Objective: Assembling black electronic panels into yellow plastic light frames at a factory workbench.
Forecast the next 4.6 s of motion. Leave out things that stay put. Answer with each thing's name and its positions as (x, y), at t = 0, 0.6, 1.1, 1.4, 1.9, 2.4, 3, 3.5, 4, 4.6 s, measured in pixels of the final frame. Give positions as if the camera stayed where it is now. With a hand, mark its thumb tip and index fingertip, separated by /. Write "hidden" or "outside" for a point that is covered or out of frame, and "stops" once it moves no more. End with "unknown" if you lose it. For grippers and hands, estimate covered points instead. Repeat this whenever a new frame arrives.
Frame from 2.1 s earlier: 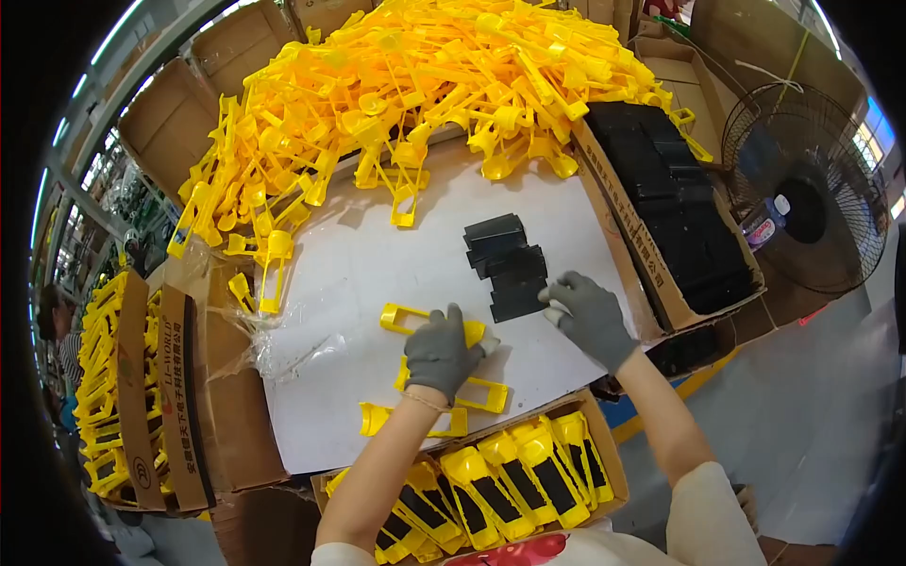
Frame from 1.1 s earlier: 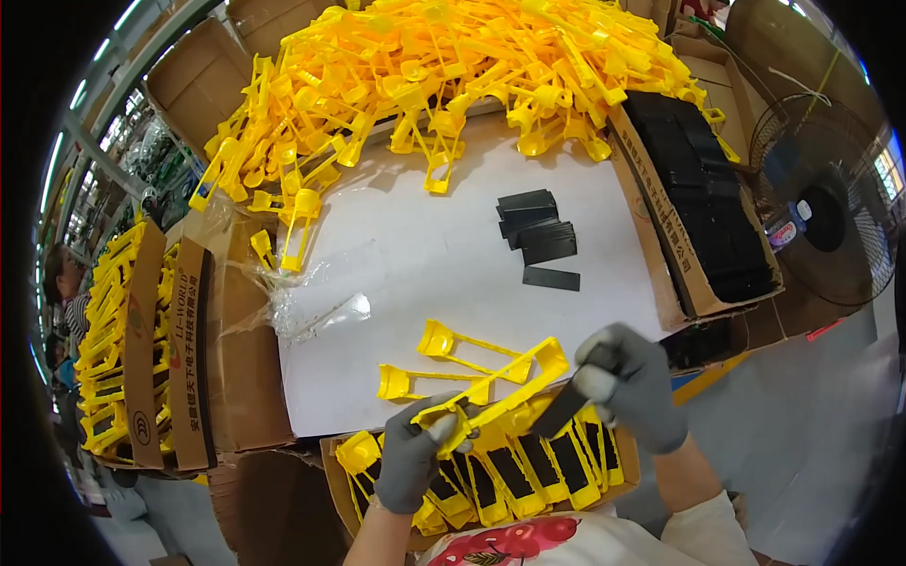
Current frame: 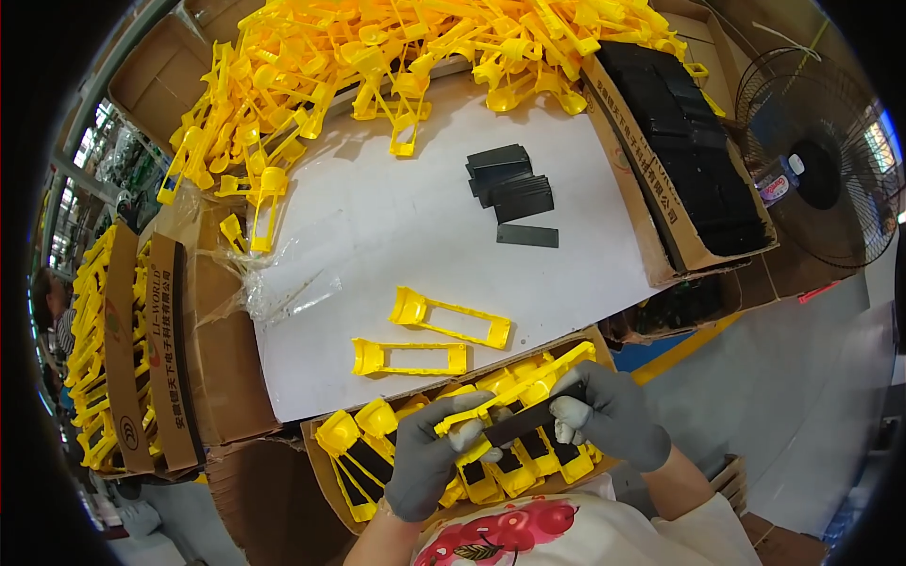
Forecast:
yellow plastic light frame: (512, 391) (512, 387) (521, 392) (541, 406) (572, 420) (569, 428) stops
yellow plastic light frame: (450, 318) (450, 318) (450, 318) (450, 318) (450, 318) (450, 318) (461, 325) (507, 381) (514, 395) (596, 407)
black rectangular panel: (531, 415) (539, 406) (533, 405) (544, 415) (570, 435) stops
black rectangular panel: (528, 236) (528, 236) (528, 236) (528, 236) (528, 236) (528, 236) (526, 337) (517, 392) (526, 401) (602, 416)
left hand: (479, 425)/(488, 397) (468, 424)/(478, 394) (486, 428)/(494, 405) (496, 431)/(501, 411) (548, 419)/(537, 369) (400, 315)/(391, 280) (425, 355)/(424, 324) (469, 412)/(470, 382) (483, 417)/(483, 391) (588, 395)/(583, 330)
right hand: (556, 403)/(555, 401) (571, 400)/(566, 395) (557, 403)/(566, 397) (580, 394)/(614, 368) (572, 469)/(592, 456) (550, 270)/(559, 251) (547, 336)/(547, 330) (533, 388)/(549, 370) (558, 384)/(601, 344) (602, 449)/(624, 418)

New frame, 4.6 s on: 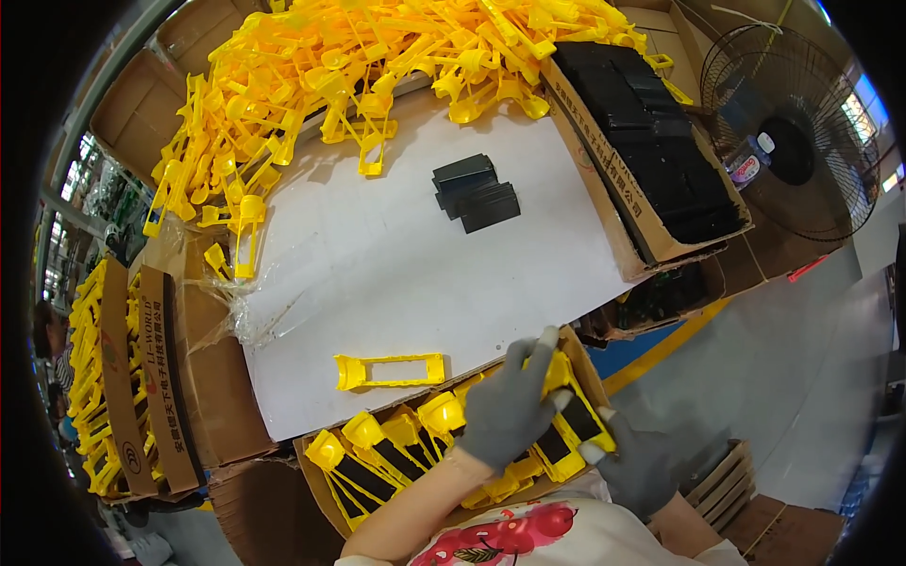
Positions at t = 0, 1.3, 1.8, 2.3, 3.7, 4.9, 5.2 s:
yellow plastic light frame: (389, 371) (365, 333) (452, 384) (460, 390) hidden hidden hidden
black rectangular panel: hidden (494, 230) (465, 390) (478, 395) hidden hidden hidden
left hand: (564, 396)/(552, 332) (355, 373)/(348, 363) (418, 417)/(421, 391) (447, 416)/(445, 391) (346, 215)/(319, 169) (303, 309)/(300, 257) (349, 325)/(350, 296)
right hand: (585, 449)/(606, 416) (517, 237)/(529, 231) (487, 382)/(489, 367) (485, 401)/(508, 374) (483, 258)/(488, 220) (486, 255)/(487, 229) (499, 263)/(500, 241)

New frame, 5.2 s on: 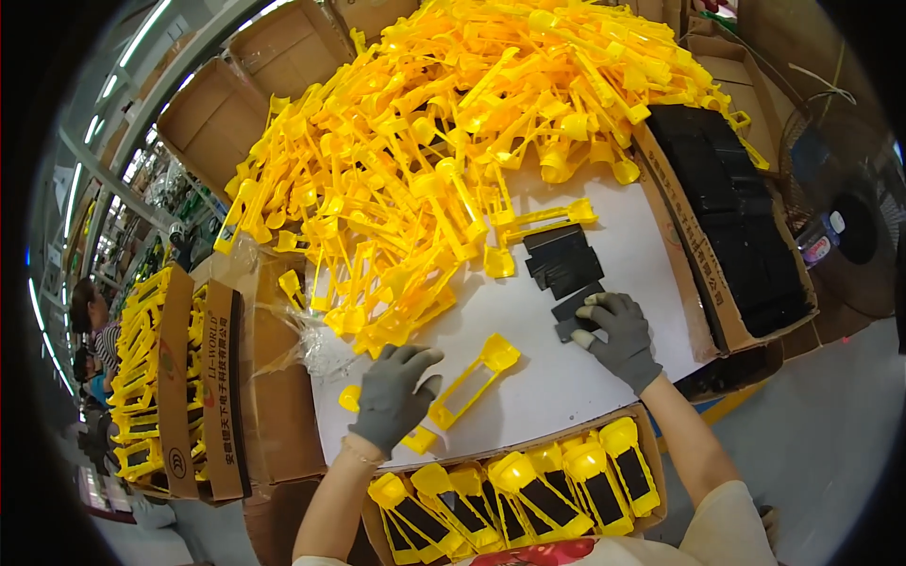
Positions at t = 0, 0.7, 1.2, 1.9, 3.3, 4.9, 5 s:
yellow plastic light frame: (474, 382) (468, 371) (482, 426) (539, 456) (586, 516) hidden hidden
yellow plastic light frame: (385, 420) (385, 420) (385, 420) (385, 420) (385, 420) (509, 451) (514, 460)
black rectangular panel: (578, 304) (563, 319) (559, 422) (553, 474) (596, 523) hidden hidden
black rectangular panel: (573, 328) (573, 328) (573, 328) (573, 328) (573, 328) (538, 472) (538, 473)
left hand: (435, 382)/(439, 356) (466, 365)/(478, 351) (444, 453)/(454, 431) (508, 486)/(515, 465) (578, 517)/(574, 495) (471, 486)/(473, 464) (475, 489)/(478, 466)
right hand: (583, 334)/(587, 314) (563, 334)/(558, 315) (588, 415)/(586, 401) (576, 472)/(572, 459) (609, 534)/(626, 519) (557, 474)/(550, 456) (559, 473)/(552, 457)

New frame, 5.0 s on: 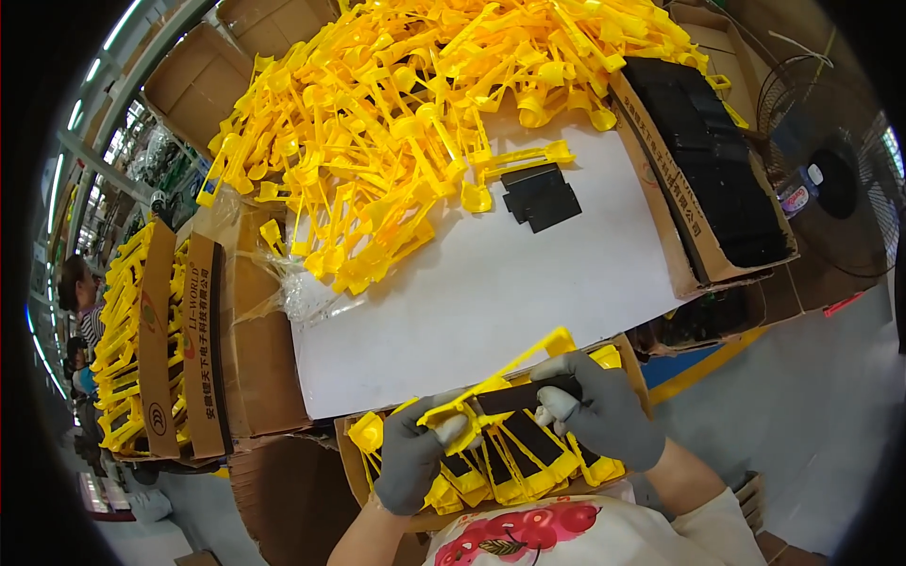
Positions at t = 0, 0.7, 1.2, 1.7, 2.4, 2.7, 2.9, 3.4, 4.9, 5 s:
yellow plastic light frame: (495, 386) (493, 419) (421, 461) hidden hidden hidden hidden hidden hidden hidden
yellow plastic light frame: hidden hidden hidden hidden (450, 289) (493, 351) (493, 351) (535, 341) (494, 385) (497, 386)
black rectangular panel: (521, 396) (506, 425) (430, 464) hidden hidden hidden hidden hidden hidden hidden
black rectangular panel: hidden hidden hidden hidden (553, 266) (570, 267) (602, 269) (598, 296) (505, 393) (509, 393)
left hand: (457, 417)/(459, 394) (474, 440)/(476, 417) (403, 462)/(400, 447) (386, 294)/(362, 264) (377, 340)/(379, 310) (368, 347)/(370, 334) (384, 351)/(383, 324) (541, 334)/(516, 322) (456, 422)/(461, 394) (461, 420)/(465, 393)
right hand: (543, 394)/(535, 378) (545, 407)/(575, 362) (528, 460)/(534, 425) (574, 280)/(574, 263) (572, 274)/(567, 253) (595, 275)/(592, 263) (603, 276)/(600, 263) (607, 314)/(604, 302) (522, 393)/(532, 381) (521, 401)/(535, 388)

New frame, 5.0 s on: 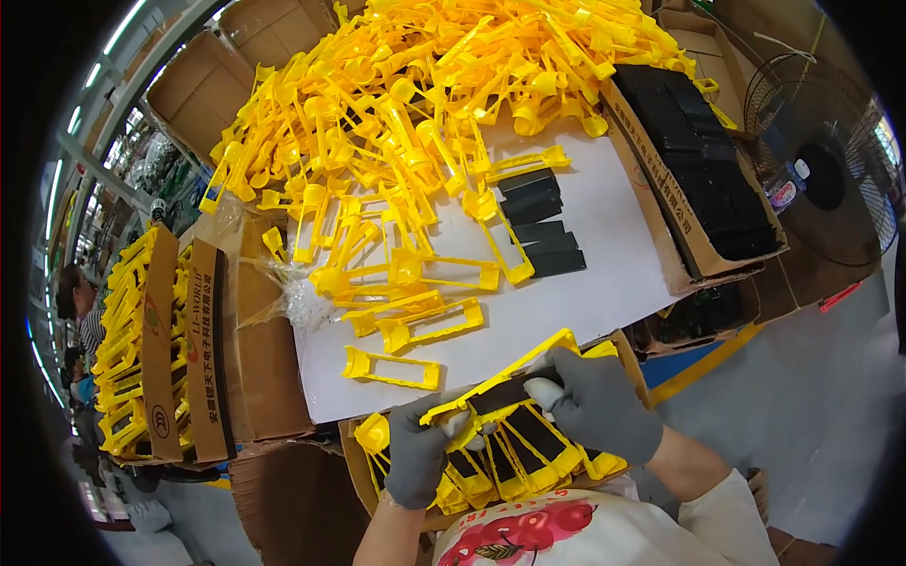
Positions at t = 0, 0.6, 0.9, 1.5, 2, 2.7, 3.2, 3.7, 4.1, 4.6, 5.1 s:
yellow plastic light frame: (498, 385) (486, 415) (451, 451) (441, 452) (441, 452) hidden hidden hidden hidden hidden hidden
yellow plastic light frame: (392, 369) (392, 369) (392, 369) (390, 372) (389, 373) (498, 384) (496, 377) (506, 382) (493, 416) (476, 467) (459, 467)
black rectangular panel: (510, 392) (496, 419) (461, 456) (448, 459) (448, 459) hidden hidden hidden hidden hidden hidden
black rectangular panel: hidden hidden hidden (554, 260) (549, 273) (519, 387) (519, 386) (516, 392) (504, 422) (486, 473) (464, 472)
left hand: (465, 416)/(467, 390) (464, 429)/(464, 403) (421, 456)/(417, 440) (363, 379)/(340, 351) (354, 378)/(347, 366) (457, 414)/(462, 390) (460, 408)/(464, 384) (488, 407)/(491, 390) (475, 429)/(472, 407) (458, 468)/(450, 458) (434, 462)/(423, 436)
right hand: (523, 394)/(536, 382) (518, 415)/(531, 384) (492, 470)/(503, 435) (566, 282)/(567, 263) (559, 292)/(562, 270) (535, 384)/(532, 370) (540, 380)/(540, 372) (530, 385)/(548, 370) (531, 406)/(551, 378) (514, 459)/(531, 435) (575, 408)/(576, 372)

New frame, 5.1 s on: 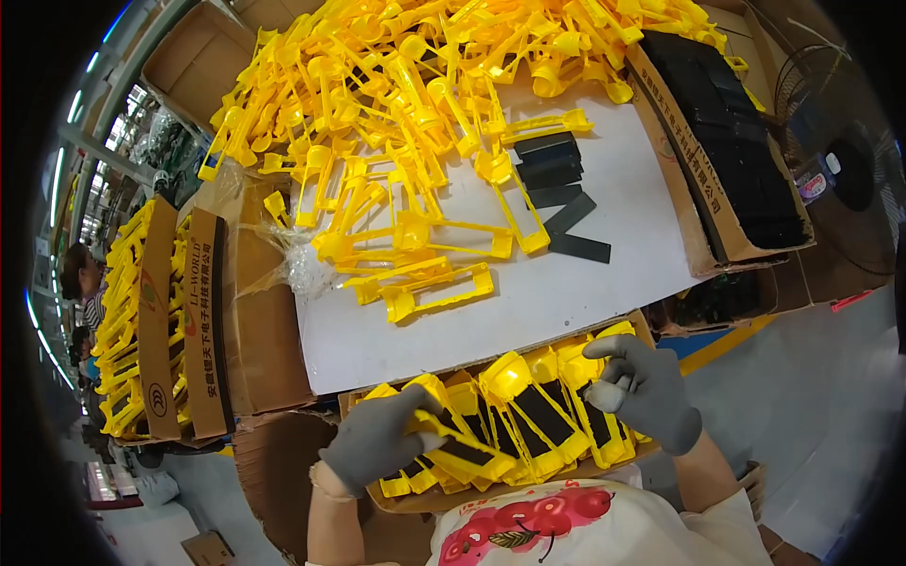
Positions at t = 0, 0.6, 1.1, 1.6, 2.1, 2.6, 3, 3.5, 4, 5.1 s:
yellow plastic light frame: (454, 236) (453, 237) (470, 322) (505, 364) (500, 406) (465, 439) (461, 435) (461, 435) hidden hidden
yellow plastic light frame: (439, 293) (439, 293) (439, 293) (439, 293) (439, 293) (439, 293) (438, 301) (431, 303) (494, 356) (506, 383)
black rectangular panel: (580, 249) (578, 249) (543, 338) (519, 373) (510, 411) (471, 450) (473, 449) (473, 449) hidden hidden
black rectangular panel: (571, 215) (571, 215) (571, 215) (571, 215) (571, 215) (571, 215) (558, 223) (596, 258) (524, 382) (516, 391)
left hand: (434, 443)/(424, 415) (413, 242)/(390, 231) (423, 347)/(431, 326) (465, 393)/(471, 370) (474, 421)/(478, 396) (446, 437)/(427, 397) (398, 310)/(367, 304) (391, 328)/(380, 315) (450, 386)/(458, 361) (484, 401)/(488, 382)
right hand: (585, 393)/(589, 353) (592, 259)/(601, 240) (581, 328)/(583, 316) (547, 367)/(560, 350) (543, 403)/(554, 368) (553, 417)/(555, 367) (573, 227)/(568, 213) (587, 256)/(585, 233) (560, 356)/(543, 348) (543, 379)/(561, 358)

